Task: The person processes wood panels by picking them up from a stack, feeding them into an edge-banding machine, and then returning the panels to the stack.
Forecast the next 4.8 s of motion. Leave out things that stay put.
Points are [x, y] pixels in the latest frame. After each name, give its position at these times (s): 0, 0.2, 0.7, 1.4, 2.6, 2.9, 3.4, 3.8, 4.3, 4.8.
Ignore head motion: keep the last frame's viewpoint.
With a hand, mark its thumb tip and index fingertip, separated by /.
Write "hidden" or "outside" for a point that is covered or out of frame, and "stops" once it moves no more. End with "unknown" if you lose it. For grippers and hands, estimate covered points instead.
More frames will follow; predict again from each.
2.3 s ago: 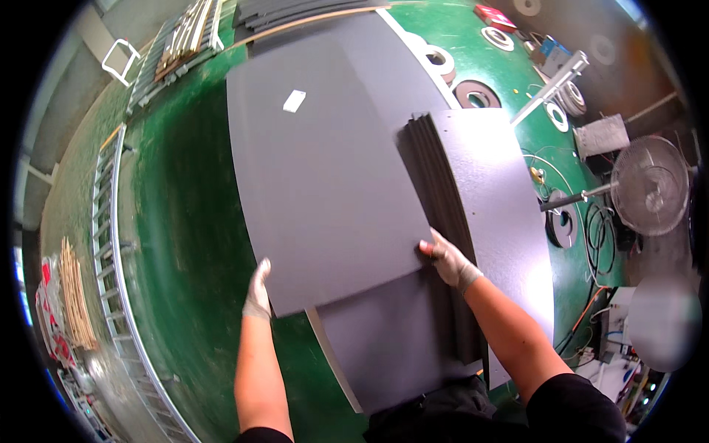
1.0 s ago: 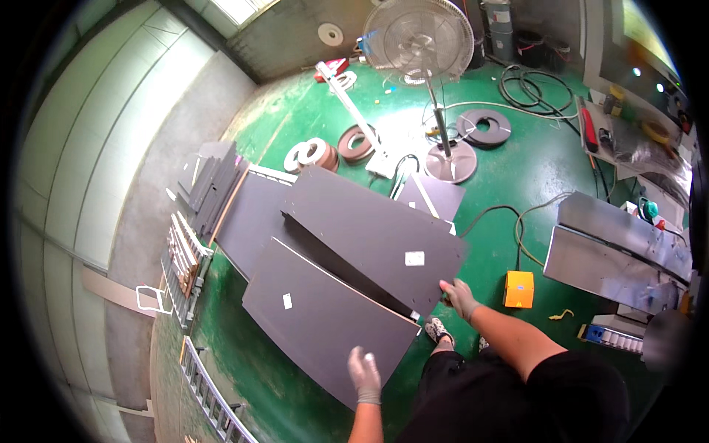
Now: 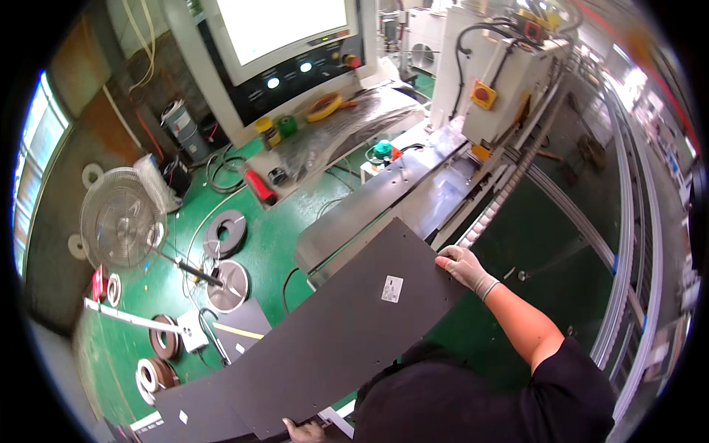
long dark gray wood panel: [338, 338] [354, 314] [414, 242] [479, 185] [512, 152] [520, 144] hidden hidden hidden hidden
long dark gray wood panel: [199, 412] [199, 412] [199, 412] hidden [229, 401] [225, 400] [226, 405] [261, 390] [320, 350] [341, 320]
left hand: [289, 418]/[293, 406] [292, 407]/[300, 395] [358, 361]/[372, 363] [465, 293]/[465, 291] [314, 398]/[304, 405] [298, 404]/[306, 402] [305, 402]/[312, 397] [258, 422]/[263, 408] [254, 428]/[256, 419] [275, 420]/[279, 413]
right hand: [438, 261]/[439, 260] [464, 260]/[465, 250] [468, 233]/[466, 222] [446, 232]/[451, 219] [400, 283]/[406, 282] [326, 379]/[327, 372] [297, 387]/[305, 385] [358, 350]/[357, 347] [456, 272]/[454, 271] [426, 283]/[436, 284]

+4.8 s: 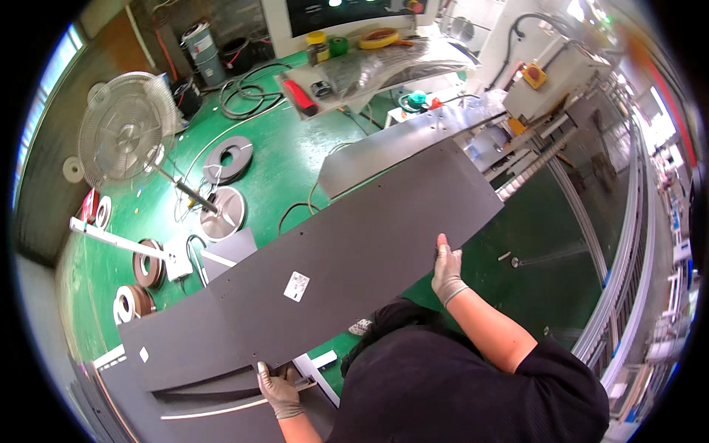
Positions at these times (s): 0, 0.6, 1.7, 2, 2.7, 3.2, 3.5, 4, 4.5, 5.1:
long dark gray wood panel: [360, 255] [378, 236] [475, 175] [504, 155] [564, 125] [564, 125] [564, 125] [564, 125] [564, 125] hidden
long dark gray wood panel: [177, 346] [177, 346] [177, 346] [194, 340] [234, 334] [275, 314] [357, 268] [411, 221] [467, 176] [520, 151]
left hand: [259, 364]/[264, 356] [305, 350]/[266, 329] [403, 264]/[379, 249] [268, 358]/[274, 354] [319, 335]/[326, 323] [255, 368]/[260, 347] [260, 361]/[264, 343] [295, 331]/[309, 314] [359, 304]/[370, 313] [425, 270]/[415, 276]
right hand: [443, 236]/[450, 241] [466, 218]/[479, 227] [481, 200]/[481, 192] [507, 177]/[505, 172] [352, 306]/[348, 307] [382, 283]/[377, 282] [471, 222]/[465, 224] [467, 217]/[467, 210] [494, 195]/[492, 190] [518, 172]/[518, 163]

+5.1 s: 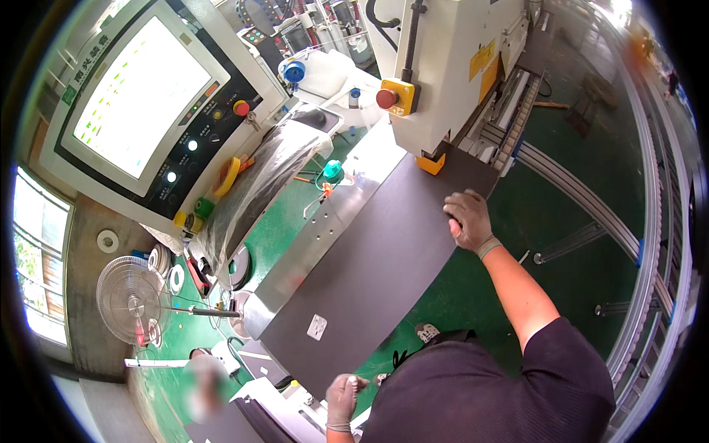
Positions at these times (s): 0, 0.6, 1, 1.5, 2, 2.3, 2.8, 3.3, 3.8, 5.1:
long dark gray wood panel: [377, 266] [388, 239] [396, 221] [445, 191] [404, 287] hidden hidden hidden hidden hidden
dark gray wood panel with drilled holes: [227, 427] [227, 427] [227, 427] [227, 427] [227, 427] [231, 438] [232, 440] [235, 437] [245, 434] [311, 370]
left hand: [354, 377]/[355, 377] [394, 344]/[368, 315] [327, 347]/[294, 333] [301, 383]/[282, 379] outside outside outside outside outside [289, 436]/[292, 422]
right hand: [454, 219]/[451, 208] [446, 226]/[442, 220] [429, 251]/[425, 245] [434, 233]/[437, 219] [316, 410]/[321, 404] [264, 415]/[282, 410] [265, 410]/[273, 410] [265, 409]/[278, 405] [296, 398]/[301, 400] [419, 311]/[424, 296]

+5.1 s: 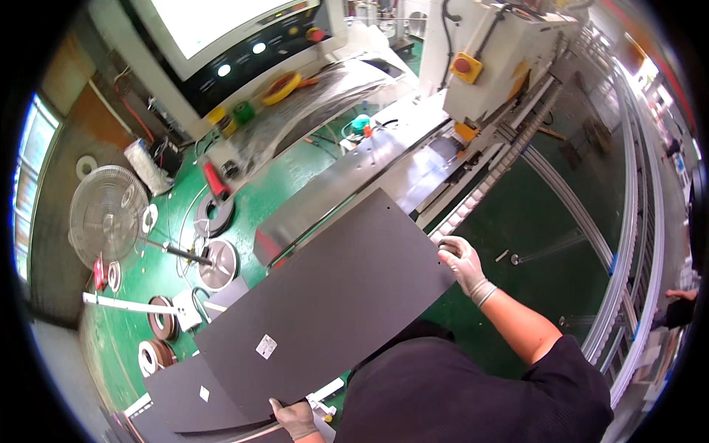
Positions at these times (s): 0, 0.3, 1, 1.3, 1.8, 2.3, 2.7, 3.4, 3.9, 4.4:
dark gray wood panel with drilled holes: [327, 305] [357, 269] [434, 190] [443, 190] hidden hidden hidden hidden hidden hidden
dark gray wood panel with drilled holes: [191, 399] [191, 399] [191, 399] [191, 399] [191, 399] [191, 399] [205, 349] [247, 348] [308, 318] [321, 315]
left hand: [269, 395]/[274, 378] [314, 374]/[317, 368] [438, 295]/[445, 289] [443, 275]/[447, 269] [271, 413]/[262, 416] [279, 427]/[269, 438] [275, 425]/[265, 435] [271, 412]/[270, 409] [248, 406]/[249, 390] [271, 397]/[277, 384]
right hand: [442, 254]/[444, 244] [425, 264]/[414, 275] [512, 171]/[503, 173] [475, 208]/[455, 210] [414, 217]/[406, 226] [331, 306]/[338, 310] [240, 351]/[249, 350] [283, 338]/[281, 336] [350, 292]/[348, 292] [430, 262]/[428, 265]

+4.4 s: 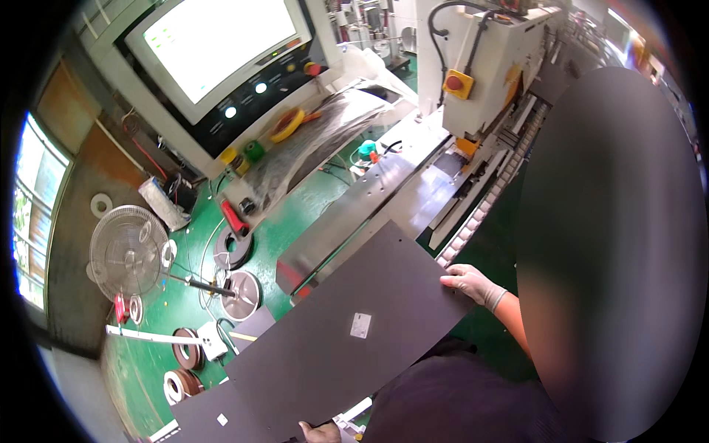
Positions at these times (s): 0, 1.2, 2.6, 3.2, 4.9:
dark gray wood panel with drilled holes: [346, 338] [452, 202] hidden hidden [572, 80]
dark gray wood panel with drilled holes: [211, 419] [211, 419] [211, 419] [241, 378] [364, 291]
left hand: [300, 418]/[305, 406] [396, 350]/[403, 360] outside outside [308, 391]/[328, 396]
right hand: [445, 277]/[444, 280] [487, 211]/[476, 215] [355, 334]/[363, 339] [275, 371]/[283, 359] [462, 248]/[464, 256]

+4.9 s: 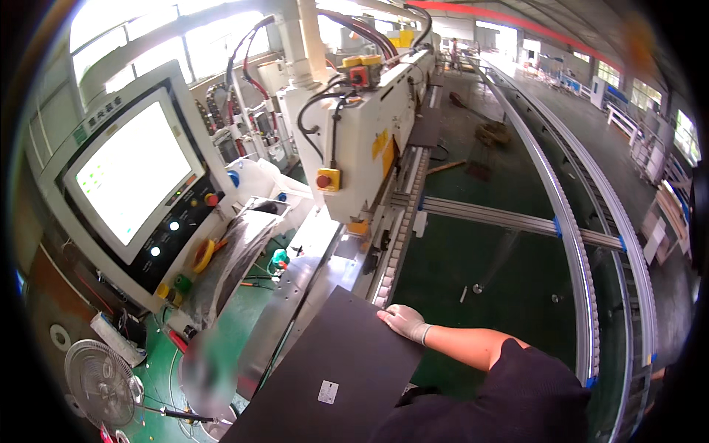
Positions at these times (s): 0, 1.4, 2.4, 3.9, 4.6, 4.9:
dark gray wood panel with drilled holes: [327, 382] [341, 316] hidden hidden hidden hidden
left hand: outside [376, 404]/[391, 410] unknown
right hand: [382, 314]/[390, 319] [415, 241]/[409, 246] unknown

